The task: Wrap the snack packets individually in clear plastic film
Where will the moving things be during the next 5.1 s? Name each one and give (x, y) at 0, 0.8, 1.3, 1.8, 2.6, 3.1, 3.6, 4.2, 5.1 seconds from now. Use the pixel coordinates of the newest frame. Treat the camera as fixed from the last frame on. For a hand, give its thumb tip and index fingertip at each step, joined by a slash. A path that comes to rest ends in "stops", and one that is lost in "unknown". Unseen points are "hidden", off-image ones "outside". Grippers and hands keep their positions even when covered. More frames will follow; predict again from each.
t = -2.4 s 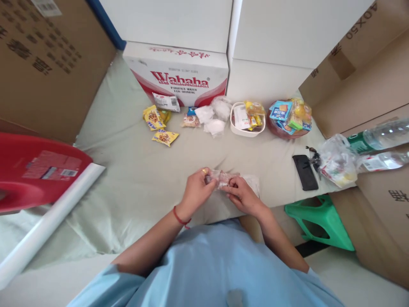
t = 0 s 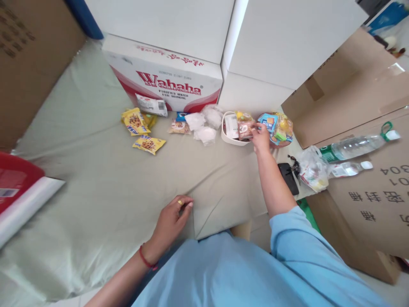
film-wrapped yellow snack packet: (285, 126) (285, 126) (284, 124) (299, 111) (210, 185) (240, 122) (228, 122) stops
left hand: (191, 203)/(194, 202) (192, 208)/(197, 207) (192, 209)/(197, 207) (192, 207)/(196, 206) (208, 192)/(207, 180) (196, 204)/(200, 200) (197, 205)/(203, 206) stops
right hand: (253, 124)/(252, 121) (234, 119)/(235, 113) (284, 130)/(285, 120) (300, 114)/(303, 108) (219, 187)/(219, 176) (246, 112)/(247, 108) (232, 117)/(231, 114) (254, 112)/(254, 101) (241, 113)/(243, 108)

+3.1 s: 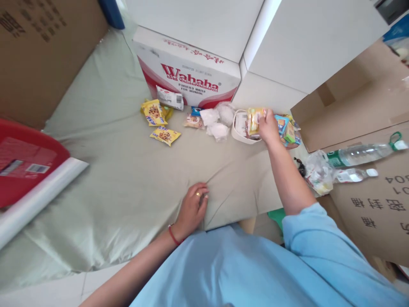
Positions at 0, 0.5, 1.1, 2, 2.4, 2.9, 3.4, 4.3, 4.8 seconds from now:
film-wrapped yellow snack packet: (255, 121) (242, 120) stops
clear plastic film sheet: (219, 131) (219, 131) (219, 131) (219, 131) (219, 131) (219, 131) (200, 160) (202, 161) (203, 170)
left hand: (207, 195)/(211, 192) (209, 196)/(213, 198) (209, 198)/(215, 199) (210, 198)/(215, 199) (210, 199)/(216, 200) (200, 165)/(202, 165) (202, 165)/(198, 163) (190, 158)/(184, 158) (192, 158)/(189, 156)
right hand: (260, 112)/(261, 108) (245, 116)/(244, 113) (266, 113)/(267, 102) (254, 112)/(256, 108) (247, 119)/(251, 114) (225, 138)/(222, 137) (202, 166)/(206, 166) (234, 163)/(235, 156) (220, 169)/(221, 174)

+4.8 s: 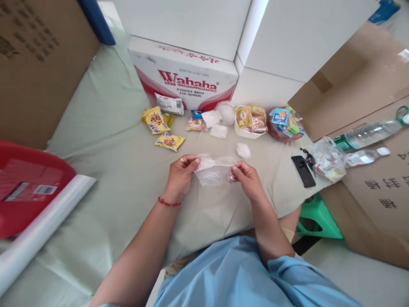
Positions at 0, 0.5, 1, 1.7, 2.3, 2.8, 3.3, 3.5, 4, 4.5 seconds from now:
clear plastic film sheet: (214, 171) (227, 170) (222, 176) (237, 169) (235, 177) (245, 178) (233, 182) (224, 184) (227, 180) (218, 167)
left hand: (202, 160)/(198, 158) (197, 167)/(197, 166) (214, 182)/(211, 151) (208, 166)/(205, 165) (213, 175)/(217, 162) (199, 162)/(189, 160) (211, 163)/(210, 174) (208, 159)/(207, 162) (212, 167)/(210, 165) (201, 158)/(198, 159)
right hand: (232, 166)/(232, 172) (248, 164)/(247, 168) (239, 168)/(237, 173) (269, 161)/(269, 165) (264, 166)/(264, 170) (280, 211)/(273, 212) (234, 212)/(221, 218) (229, 224)/(218, 235) (238, 178)/(233, 181) (243, 170)/(241, 172)

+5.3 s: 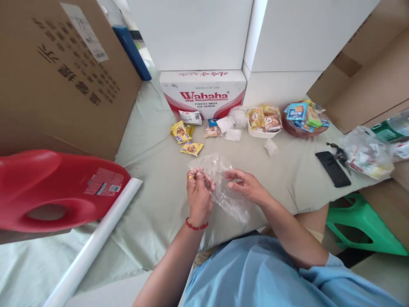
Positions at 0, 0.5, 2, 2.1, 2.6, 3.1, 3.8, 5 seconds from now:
clear plastic film sheet: (222, 186) (215, 202) (224, 180) (226, 181) (232, 189) stops
small folded plastic film: (270, 148) (263, 138) (240, 108) stops
left hand: (199, 168)/(199, 171) (197, 177)/(195, 180) (192, 165)/(190, 168) (191, 166)/(184, 162) (215, 206)/(213, 184) (208, 195)/(203, 178) (208, 182)/(209, 176) (221, 171)/(221, 160)
right hand: (229, 179)/(227, 174) (266, 143)/(265, 139) (244, 160)/(249, 164) (243, 159)/(248, 164) (256, 167)/(256, 171) (262, 158)/(261, 152) (279, 178)/(273, 172) (201, 110)/(206, 115)

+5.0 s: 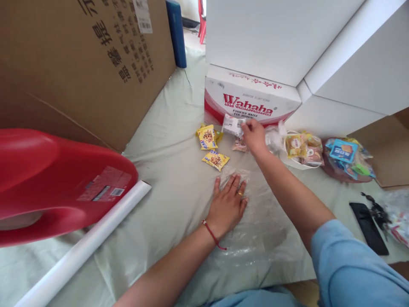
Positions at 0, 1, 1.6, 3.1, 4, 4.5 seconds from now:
clear plastic film sheet: (256, 223) (256, 223) (256, 223) (256, 223) (257, 210) (245, 203)
white snack packet: (233, 125) (267, 204) (266, 209) (261, 204) (263, 209) (259, 209)
left hand: (248, 198)/(246, 183) (244, 194)/(246, 181) (241, 195)/(246, 189) (222, 236)/(232, 224) (226, 209)/(221, 210) (217, 188)/(217, 184)
right hand: (241, 121)/(244, 127) (264, 213)/(260, 192) (288, 256)/(283, 238) (265, 213)/(260, 196) (297, 217)/(290, 216) (269, 209)/(258, 205)

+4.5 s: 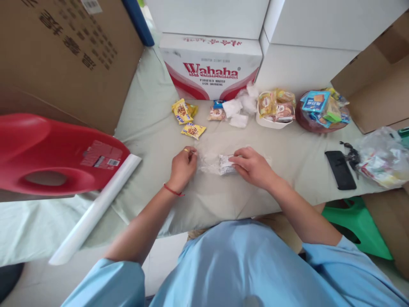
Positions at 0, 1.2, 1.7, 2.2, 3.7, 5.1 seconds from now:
clear plastic film sheet: (220, 164) (219, 160) (225, 164) (229, 164) (224, 157) (350, 94)
white snack packet: (229, 164) (233, 165) (230, 164) (229, 165) (225, 157) (350, 94)
left hand: (194, 154)/(196, 152) (227, 173)/(234, 165) (184, 151)/(189, 149) (213, 162)/(214, 161) (223, 192)/(228, 192) (250, 177)/(254, 177)
right hand: (236, 163)/(228, 161) (233, 159)/(228, 160) (234, 172)/(221, 170) (231, 178)/(223, 173) (218, 166)/(220, 153) (381, 80)/(358, 85)

